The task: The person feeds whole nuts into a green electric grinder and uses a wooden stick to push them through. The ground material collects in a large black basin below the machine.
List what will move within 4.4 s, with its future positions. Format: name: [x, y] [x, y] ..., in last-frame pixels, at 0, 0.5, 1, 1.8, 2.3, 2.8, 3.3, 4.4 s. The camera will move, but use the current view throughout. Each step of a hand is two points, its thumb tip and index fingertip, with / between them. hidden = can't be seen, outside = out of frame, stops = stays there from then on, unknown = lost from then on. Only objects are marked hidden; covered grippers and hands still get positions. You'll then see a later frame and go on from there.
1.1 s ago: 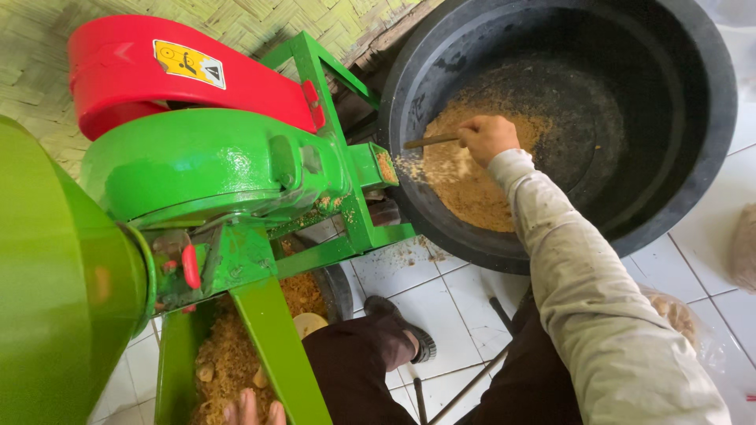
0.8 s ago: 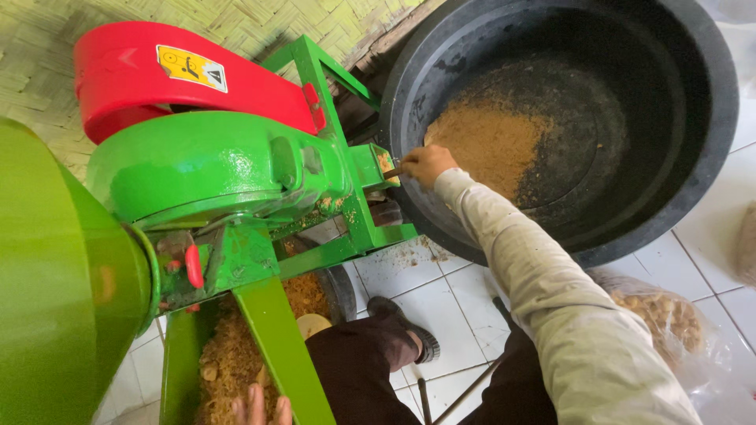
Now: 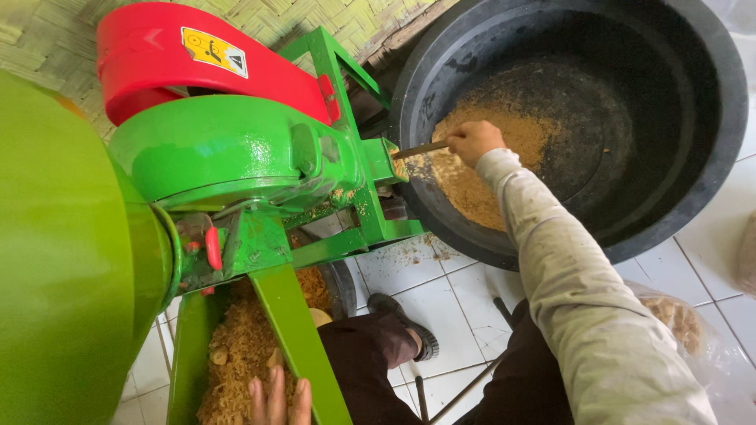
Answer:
wooden stick: [422, 149] [449, 146] [404, 194] [238, 374] [247, 331] [272, 316] [263, 300] [264, 297]
left hand: [320, 390]/[296, 377] [332, 408]/[301, 370] outside/[294, 382] [238, 299]/[249, 280] [281, 263]/[285, 262] [277, 270]/[278, 269] [286, 268]/[287, 266] [294, 253]/[297, 253]
right hand: [441, 143]/[439, 144] [469, 149]/[473, 150] [504, 203]/[514, 203] [287, 391]/[254, 380] [270, 356]/[261, 333] [295, 343]/[278, 319] [294, 332]/[289, 310] [297, 342]/[280, 306]

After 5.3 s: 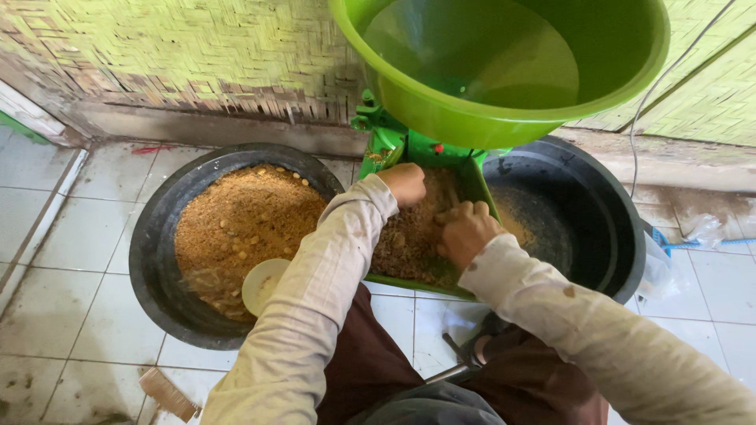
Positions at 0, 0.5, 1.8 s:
left hand: [409, 194]/[404, 195] [415, 195]/[411, 195] [450, 269]/[470, 248]
right hand: [438, 247]/[448, 222] [444, 248]/[458, 217] [600, 291]/[611, 267]

